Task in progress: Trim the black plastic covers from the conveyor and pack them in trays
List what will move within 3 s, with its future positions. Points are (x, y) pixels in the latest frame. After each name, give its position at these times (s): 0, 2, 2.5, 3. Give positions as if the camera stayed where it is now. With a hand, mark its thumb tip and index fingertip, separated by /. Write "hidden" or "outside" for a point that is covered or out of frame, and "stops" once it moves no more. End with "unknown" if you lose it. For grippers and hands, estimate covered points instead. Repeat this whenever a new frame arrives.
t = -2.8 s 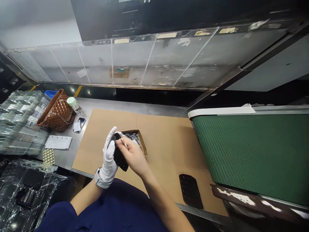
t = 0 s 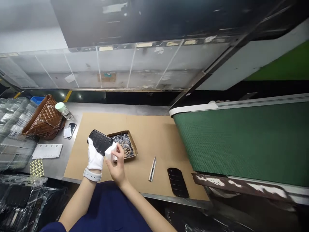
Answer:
black ribbed plastic cover: (100, 142) outside outside outside
left hand: (92, 137)/(101, 133) outside unknown
right hand: (110, 154)/(113, 148) outside outside outside

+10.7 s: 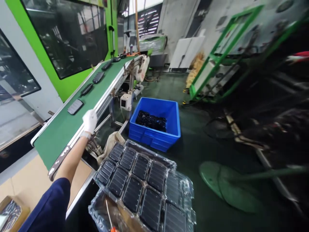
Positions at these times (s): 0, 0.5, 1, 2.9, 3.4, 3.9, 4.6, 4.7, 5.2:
black ribbed plastic cover: (75, 107) (77, 107) (58, 164) (13, 200) outside outside outside outside outside
silver utility knife: hidden hidden hidden (25, 216) (23, 201) outside outside outside outside
left hand: (96, 116)/(96, 112) (78, 109)/(75, 107) (63, 163)/(73, 157) (17, 190)/(24, 183) outside outside outside outside outside

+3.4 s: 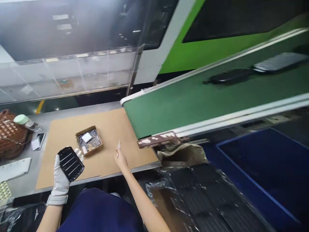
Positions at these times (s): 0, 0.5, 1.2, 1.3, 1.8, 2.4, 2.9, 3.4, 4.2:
black ribbed plastic cover: (70, 164) (57, 147) (45, 144) (44, 145) (49, 146) (56, 149) (57, 149) (55, 146) (85, 143)
silver utility knife: (118, 149) (96, 145) (46, 136) (46, 136) (49, 137) (50, 139) (54, 140) (70, 138) (114, 149)
left hand: (59, 155)/(70, 148) (51, 139)/(62, 134) (44, 141)/(62, 135) (44, 141)/(62, 135) (47, 141)/(63, 134) (49, 144)/(64, 136) (50, 145)/(60, 137) (53, 139)/(63, 133) (80, 132)/(89, 132)

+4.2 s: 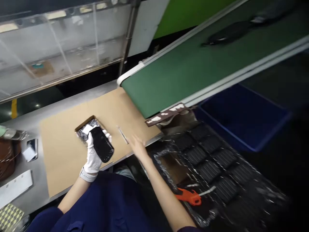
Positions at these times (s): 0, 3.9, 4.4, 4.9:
black ribbed plastic cover: (102, 144) (69, 153) (70, 152) (76, 144)
silver utility knife: (123, 135) (123, 135) (120, 132) (93, 132)
left hand: (89, 132)/(98, 129) (61, 150)/(67, 143) (57, 149)/(67, 137) (55, 140)/(61, 128)
right hand: (126, 138)/(128, 136) (82, 153)/(83, 154) (114, 129)/(118, 128) (91, 135)/(86, 129)

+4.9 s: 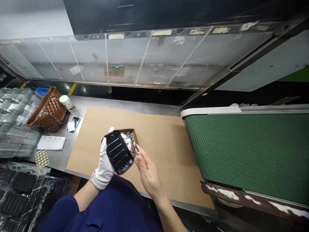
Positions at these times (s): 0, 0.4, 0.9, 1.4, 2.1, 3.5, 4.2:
black ribbed plastic cover: (118, 152) (118, 159) (119, 161) (118, 163) (106, 157) (91, 154) (98, 144)
white sponge pad: (120, 140) (120, 140) (120, 140) (120, 140) (120, 140) (95, 146) (107, 145)
silver utility knife: (137, 150) (123, 147) (127, 154) (118, 152) hidden (151, 153) (151, 153)
left hand: (105, 137)/(112, 128) (108, 144)/(113, 131) (106, 145)/(114, 134) (107, 148)/(115, 135) (95, 143)/(109, 139) (98, 152)/(97, 152) (96, 140)/(101, 137)
right hand: (137, 155)/(133, 143) (122, 154)/(119, 137) (122, 155)/(121, 138) (119, 157)/(115, 139) (146, 147)/(143, 140) (94, 150)/(90, 143) (105, 151)/(104, 141)

